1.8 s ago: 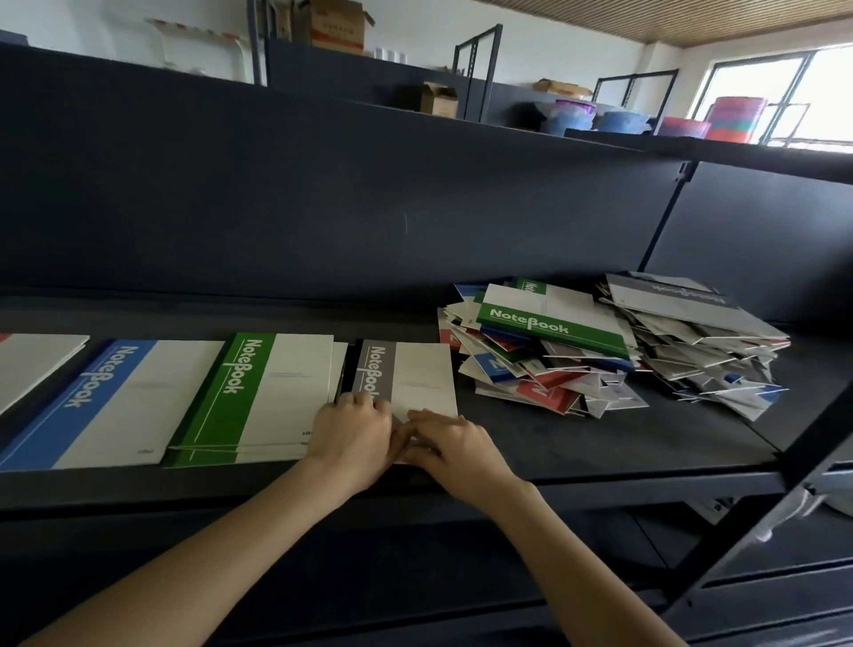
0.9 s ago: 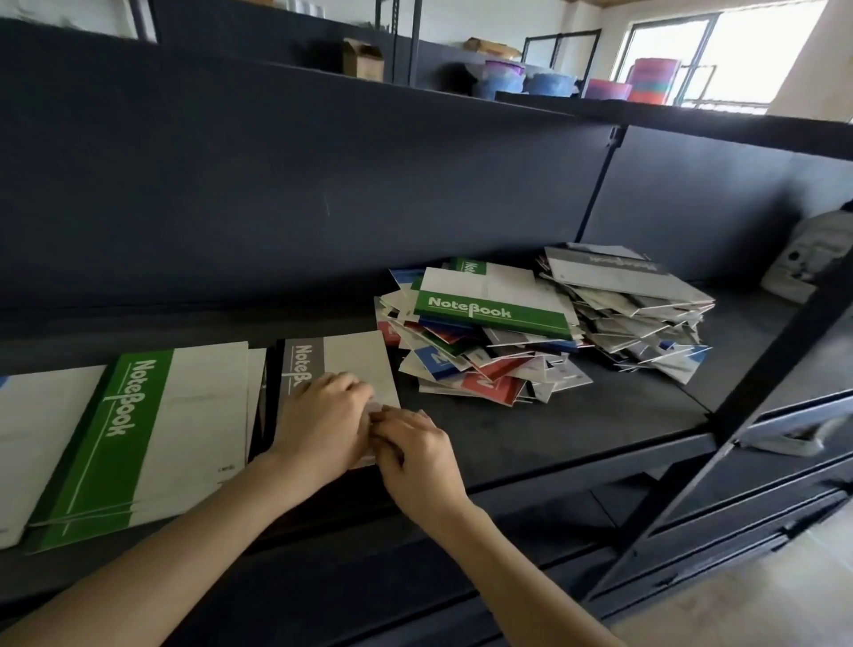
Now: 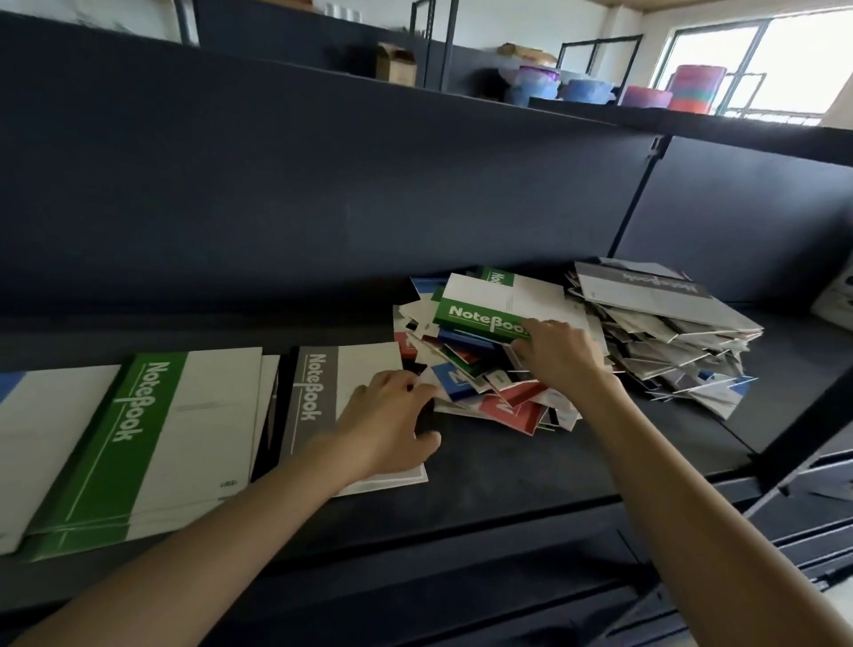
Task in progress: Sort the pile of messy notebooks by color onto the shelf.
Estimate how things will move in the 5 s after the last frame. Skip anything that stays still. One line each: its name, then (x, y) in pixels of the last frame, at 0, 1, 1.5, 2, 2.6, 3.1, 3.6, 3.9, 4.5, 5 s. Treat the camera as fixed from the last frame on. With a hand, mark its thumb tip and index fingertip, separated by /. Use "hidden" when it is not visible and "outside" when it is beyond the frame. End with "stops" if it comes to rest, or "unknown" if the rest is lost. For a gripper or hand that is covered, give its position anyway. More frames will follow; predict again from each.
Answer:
left hand: (437, 426)/(441, 380) (227, 474)/(256, 427) (46, 487)/(74, 413) outside outside (159, 426)/(148, 400) (429, 363)/(417, 345) (468, 346)/(447, 334) (458, 364)/(449, 351) (434, 370)/(428, 357)
right hand: (516, 333)/(526, 323) (299, 462)/(281, 418) (56, 493)/(53, 451) outside outside (191, 402)/(193, 385) (448, 362)/(442, 347) (509, 340)/(516, 321) (489, 320)/(511, 316) (479, 309)/(507, 323)

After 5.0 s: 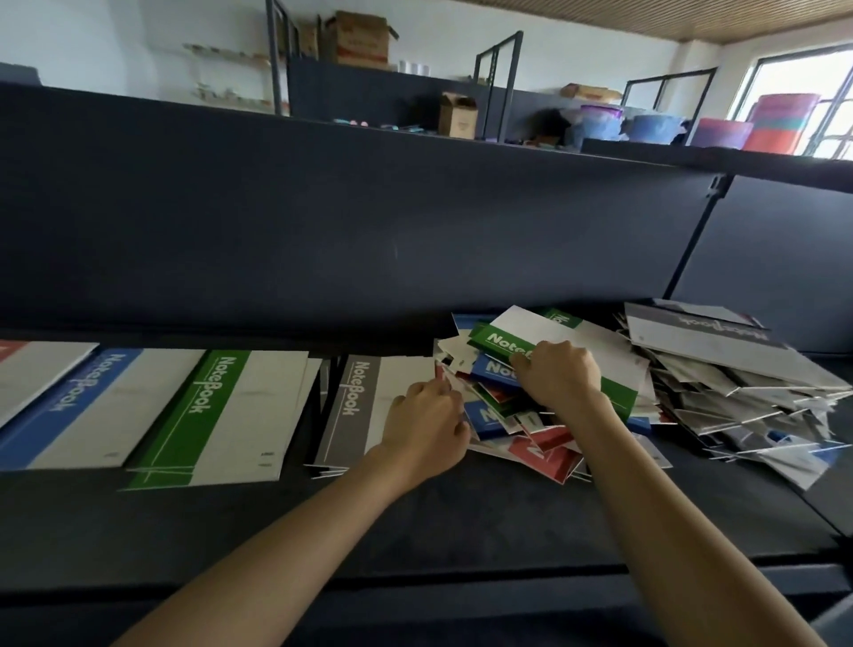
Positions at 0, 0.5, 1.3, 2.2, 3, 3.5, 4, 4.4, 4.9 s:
green and white notebook: (560, 354) (561, 358) (563, 358) (496, 329) (252, 388) (244, 403) (237, 406) stops
left hand: (464, 407)/(460, 393) (474, 406)/(471, 395) (501, 357)/(505, 345) (510, 338)/(525, 348) (230, 394)/(224, 380) (251, 413)/(263, 403) (417, 391)/(425, 378) (507, 405)/(506, 358) (510, 406)/(501, 365)
right hand: (515, 347)/(545, 364) (514, 361)/(529, 360) (522, 372)/(533, 365) (513, 363)/(501, 356) (261, 407)/(273, 381) (265, 423)/(280, 420) (444, 380)/(448, 366) (524, 395)/(535, 360) (529, 387)/(538, 384)

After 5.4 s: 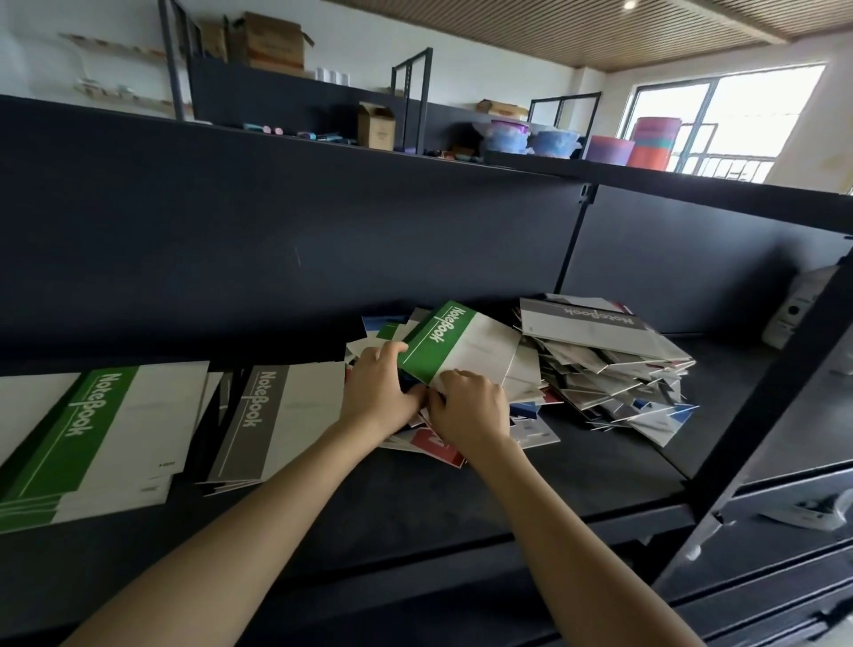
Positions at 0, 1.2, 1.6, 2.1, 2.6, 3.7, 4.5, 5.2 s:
green and white notebook: (460, 348) (229, 361) (123, 407) (121, 421) (119, 431) stops
gray and white notebook: hidden (467, 345) (467, 345) (467, 345) (467, 345) (478, 333) (351, 320) (284, 382)
left hand: (422, 382)/(404, 339) (158, 396)/(177, 336) (36, 442)/(72, 396) (101, 470)/(111, 466) (309, 411)/(322, 382) (415, 351)/(419, 346) (294, 327)/(315, 318) (255, 405)/(272, 392)
right hand: (432, 382)/(440, 389) (235, 420)/(218, 399) (116, 447)/(99, 444) (109, 457)/(118, 481) (319, 403)/(319, 384) (472, 333)/(471, 330) (364, 324)/(349, 308) (300, 392)/(301, 392)

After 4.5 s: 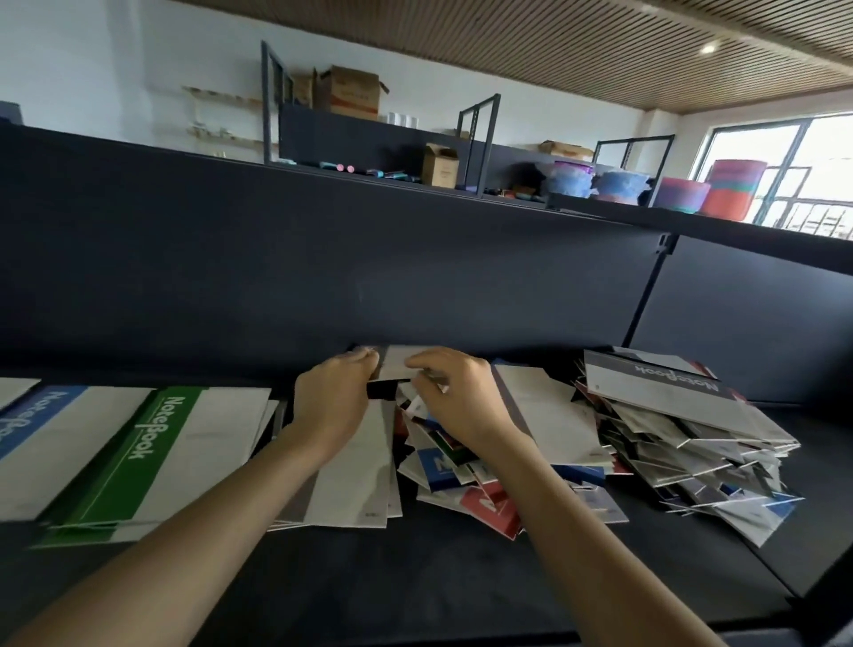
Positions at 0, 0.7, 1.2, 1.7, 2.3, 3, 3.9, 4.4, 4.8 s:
gray and white notebook: (407, 364) (335, 420) (334, 443) (337, 453) (337, 453) hidden hidden hidden hidden
gray and white notebook: (549, 415) (549, 415) (549, 415) (525, 409) (530, 413) (375, 421) (341, 448) stops
blue and white notebook: (458, 411) (458, 411) (458, 411) (458, 411) (458, 411) (458, 411) (458, 411) (518, 421) (521, 424)
left hand: (350, 366)/(371, 358) (305, 442)/(322, 429) (326, 478)/(314, 494) (392, 437)/(406, 422) (440, 460)/(452, 448) (315, 450)/(337, 426) (361, 469)/(365, 467) (395, 446)/(410, 436) (394, 451)/(405, 451)
right hand: (421, 371)/(407, 353) (349, 434)/(350, 433) (345, 482)/(345, 490) (476, 435)/(498, 409) (494, 447)/(502, 441) (369, 486)/(342, 448) (418, 434)/(422, 403) (443, 431)/(471, 416) (445, 418)/(470, 416)

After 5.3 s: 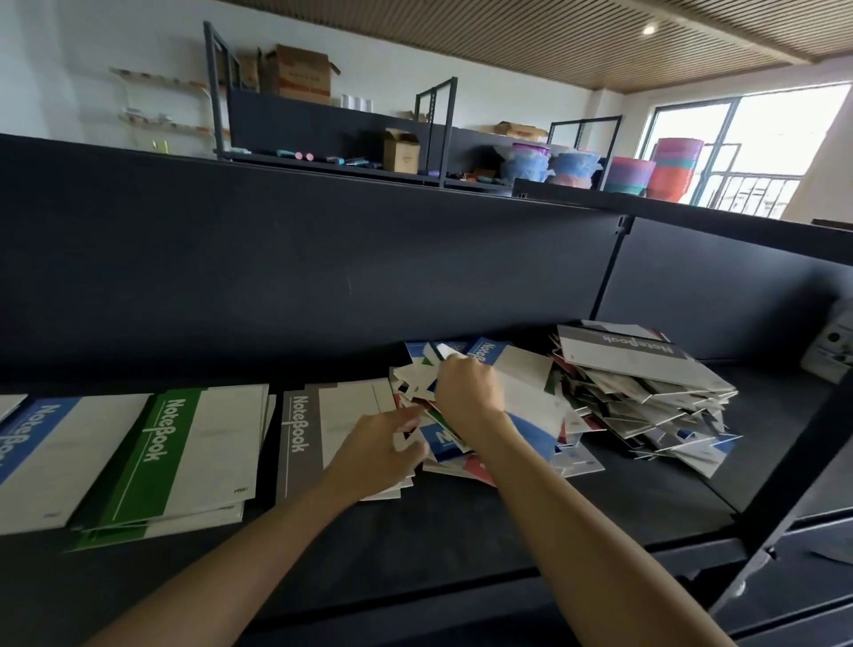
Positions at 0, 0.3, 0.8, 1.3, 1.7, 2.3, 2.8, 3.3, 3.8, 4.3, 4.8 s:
blue and white notebook: (507, 404) (400, 384) (220, 399) (103, 425) (100, 447) (105, 436) (105, 436) (105, 436) (105, 436) (105, 436) hidden
blue and white notebook: (510, 362) (510, 362) (510, 362) (510, 362) (510, 362) (510, 362) (510, 362) (497, 374) (442, 346) (218, 383) (86, 432)
left hand: (424, 435)/(431, 407) (401, 404)/(400, 384) (188, 412)/(165, 395) (34, 458)/(18, 428) (2, 490)/(11, 471) (202, 452)/(210, 436) (409, 404)/(418, 386) (450, 376)/(447, 383) (406, 369)/(405, 360) (156, 429)/(153, 408) outside
right hand: (456, 373)/(454, 369) (383, 339)/(389, 364) (253, 448)/(253, 412) (35, 489)/(80, 472) (29, 500)/(62, 502) (216, 458)/(237, 435) (442, 404)/(451, 383) (491, 412)/(499, 406) (457, 406)/(458, 383) (216, 453)/(228, 408) (48, 497)/(78, 466)

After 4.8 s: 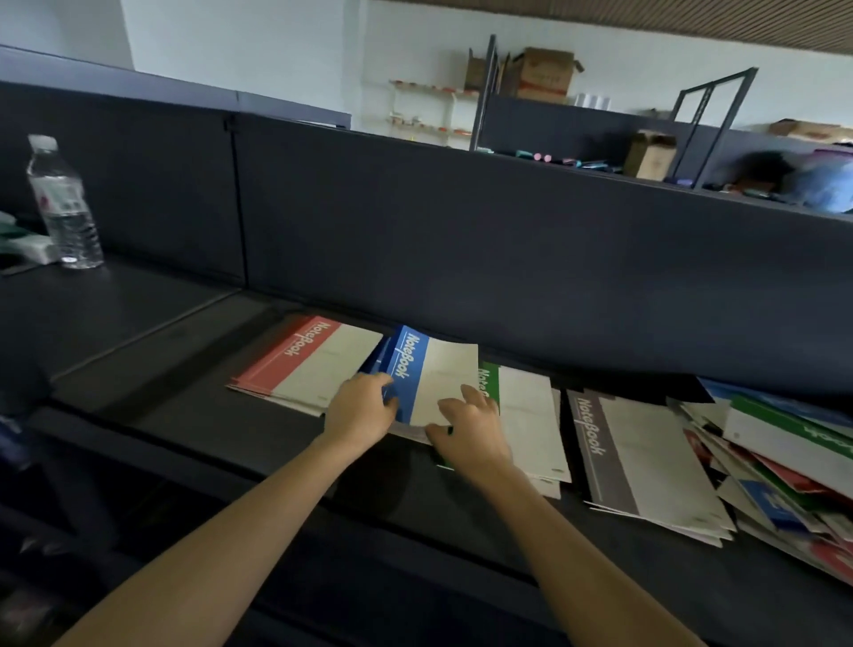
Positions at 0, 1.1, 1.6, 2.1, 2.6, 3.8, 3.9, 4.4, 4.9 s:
blue and white notebook: (432, 378) (407, 386) stops
green and white notebook: (797, 444) (797, 444) (797, 444) (810, 456) (667, 395) (508, 415) stops
left hand: (394, 393)/(389, 375) (526, 424)/(528, 398) (743, 469)/(738, 440) (769, 428)/(777, 451) (655, 388)/(643, 401) (560, 427)/(546, 419) (603, 439)/(583, 427) (671, 449)/(655, 435) (671, 445)/(661, 436)
right hand: (430, 421)/(437, 403) (549, 432)/(561, 413) (778, 482)/(788, 461) (815, 484)/(822, 467) (714, 424)/(706, 419) (615, 439)/(587, 411) (656, 435)/(635, 406) (736, 425)/(749, 435) (752, 433)/(757, 438)

